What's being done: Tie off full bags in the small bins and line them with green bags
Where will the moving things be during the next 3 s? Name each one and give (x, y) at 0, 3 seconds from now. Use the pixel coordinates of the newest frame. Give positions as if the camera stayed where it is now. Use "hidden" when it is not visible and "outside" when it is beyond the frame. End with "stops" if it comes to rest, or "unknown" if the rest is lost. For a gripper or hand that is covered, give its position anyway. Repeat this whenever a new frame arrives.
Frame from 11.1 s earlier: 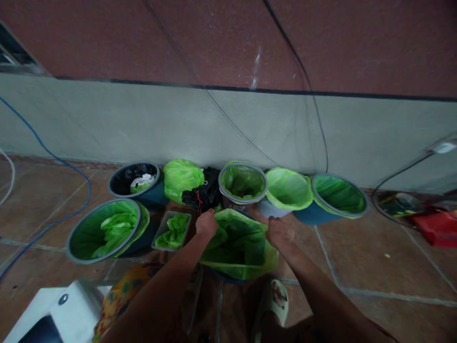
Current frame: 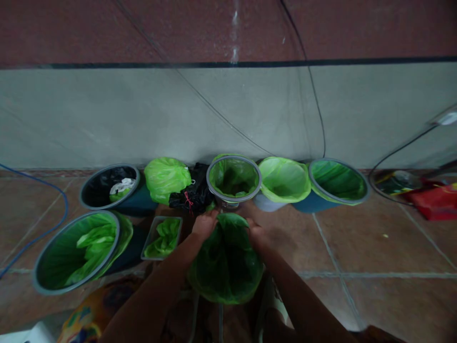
dark teal bin: (226, 263) (230, 254)

